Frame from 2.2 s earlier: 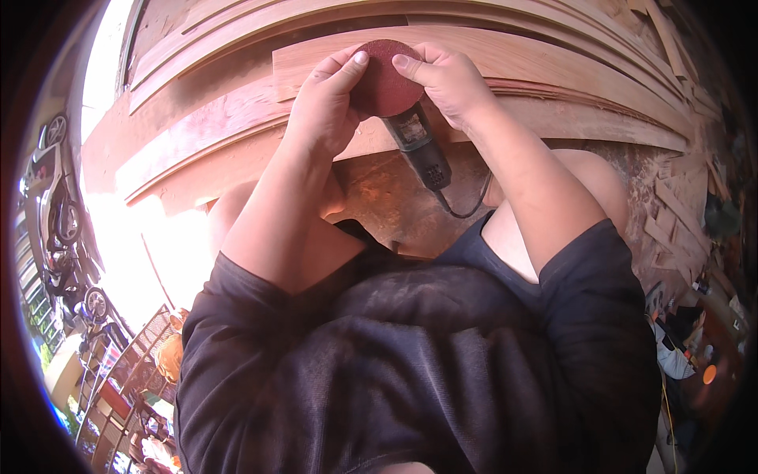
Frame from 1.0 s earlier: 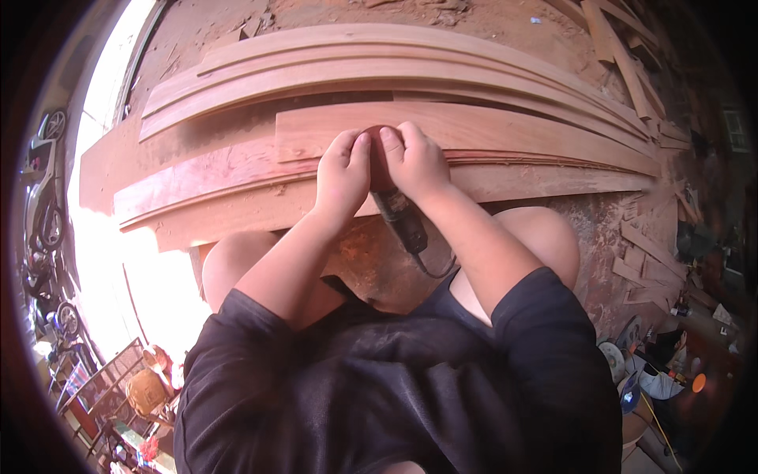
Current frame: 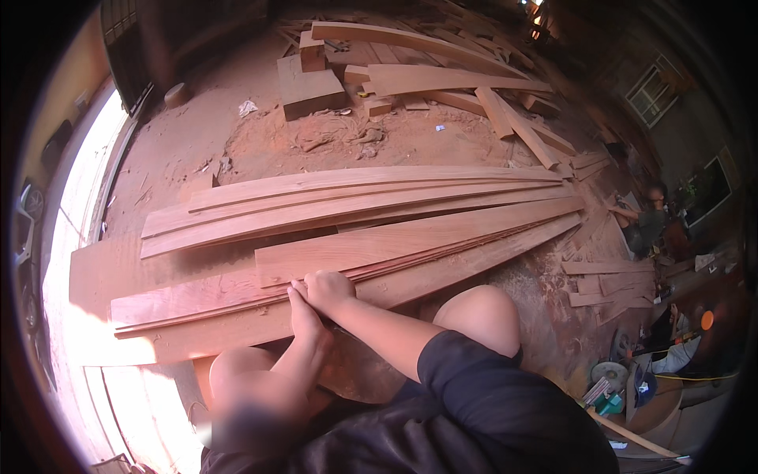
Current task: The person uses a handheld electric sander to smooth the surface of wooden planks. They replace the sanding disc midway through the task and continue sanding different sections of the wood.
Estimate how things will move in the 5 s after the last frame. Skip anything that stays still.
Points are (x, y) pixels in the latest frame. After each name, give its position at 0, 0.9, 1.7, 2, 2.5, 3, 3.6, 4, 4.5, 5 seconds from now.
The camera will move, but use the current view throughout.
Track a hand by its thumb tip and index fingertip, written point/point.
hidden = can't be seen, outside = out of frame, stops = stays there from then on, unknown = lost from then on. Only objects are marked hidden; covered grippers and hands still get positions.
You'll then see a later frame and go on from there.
teal Makita electric sander: (339, 316) (340, 323) (362, 334) (372, 339) (384, 385) (350, 381) (392, 317) (424, 340) (415, 353) (419, 298)
round red sanding disc: hidden (324, 302) (329, 307) (324, 326) (313, 369) (333, 315) (353, 268) (380, 315) (353, 318) (403, 244)
left hand: (289, 287)/(313, 278) (272, 285)/(314, 281) (308, 277)/(320, 274) (194, 232)/(257, 217) (217, 348)/(269, 277) (250, 342)/(261, 304) (334, 303)/(338, 285) (413, 355)/(371, 321) (374, 333)/(347, 311) (415, 374)/(392, 325)
right hand: (295, 283)/(313, 290) (289, 257)/(309, 218) (369, 309)/(349, 320) (437, 397)/(379, 360) (386, 414)/(370, 368) (347, 407)/(339, 366) (400, 312)/(374, 303) (457, 328)/(385, 320) (445, 341)/(382, 352) (437, 270)/(409, 278)

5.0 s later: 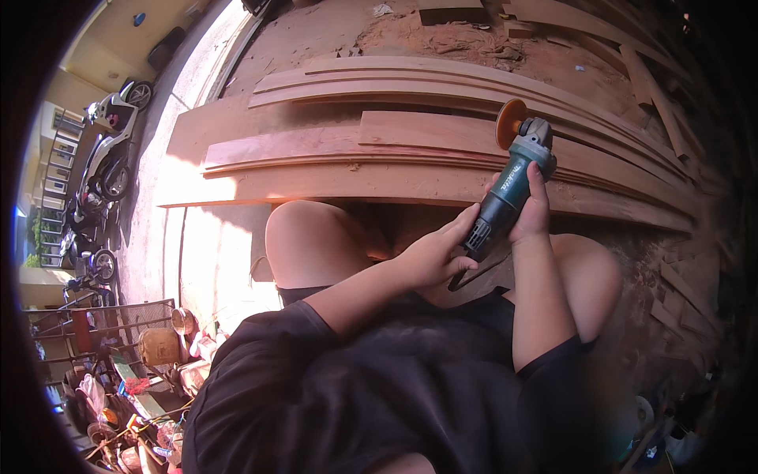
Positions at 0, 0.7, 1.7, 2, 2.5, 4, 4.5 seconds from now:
teal Makita electric sander: (512, 187) (528, 190) (514, 194) (494, 177) (421, 160) (499, 185) (405, 176)
round red sanding disc: (509, 123) (524, 137) (495, 146) hidden hidden hidden hidden
left hand: (478, 269)/(475, 203) (500, 244)/(494, 204) (476, 224)/(473, 207) (491, 144)/(488, 172) (408, 132)/(418, 154) (488, 165)/(479, 184) (388, 149)/(401, 171)
right hand: (538, 164)/(509, 168) (561, 159)/(531, 161) (536, 162)/(510, 173) (504, 144)/(487, 154) (416, 124)/(411, 147) (506, 154)/(492, 169) (394, 143)/(395, 167)

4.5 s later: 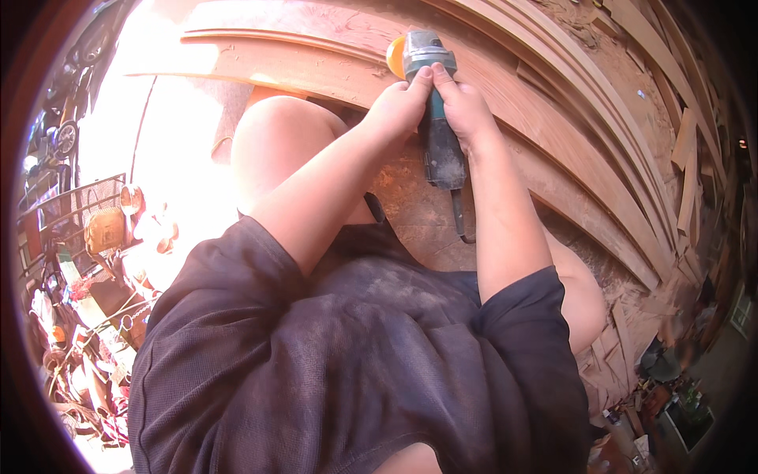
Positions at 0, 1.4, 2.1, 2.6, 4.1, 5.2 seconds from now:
teal Makita electric sander: (437, 109) (549, 171) (444, 88) (564, 175) (523, 173) (481, 124)
left hand: (434, 70)/(432, 99) (569, 140)/(540, 156) (443, 42)/(445, 68) (584, 148)/(557, 162) (534, 143)/(515, 153) (493, 88)/(476, 104)
right hand: (443, 66)/(427, 91) (576, 142)/(549, 140) (448, 41)/(433, 67) (590, 150)/(560, 145) (545, 143)/(517, 151) (495, 86)/(475, 103)

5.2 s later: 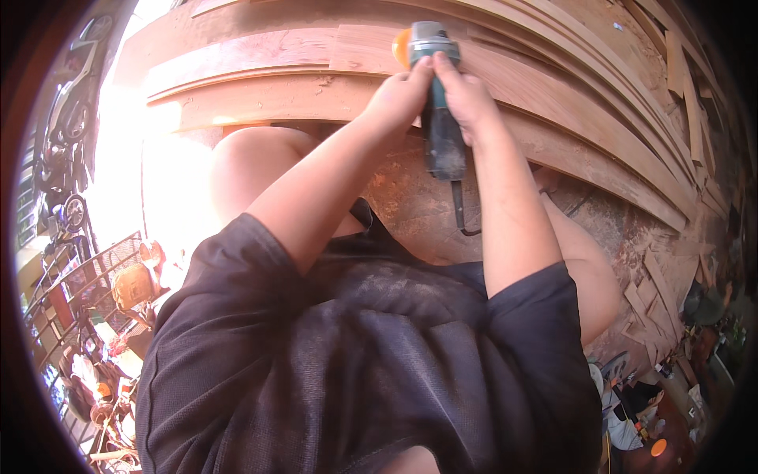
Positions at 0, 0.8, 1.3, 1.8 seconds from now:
teal Makita electric sander: (439, 101) (580, 170) (587, 168) (520, 137)
short wide wooden plank: (480, 69) (497, 78) (439, 66) (356, 58)
left hand: (434, 60)/(430, 82) (545, 128)/(534, 96) (394, 97)/(407, 39) (501, 126)/(473, 119)
right hand: (440, 57)/(430, 81) (611, 153)/(583, 150) (622, 156)/(585, 144) (538, 103)/(513, 114)

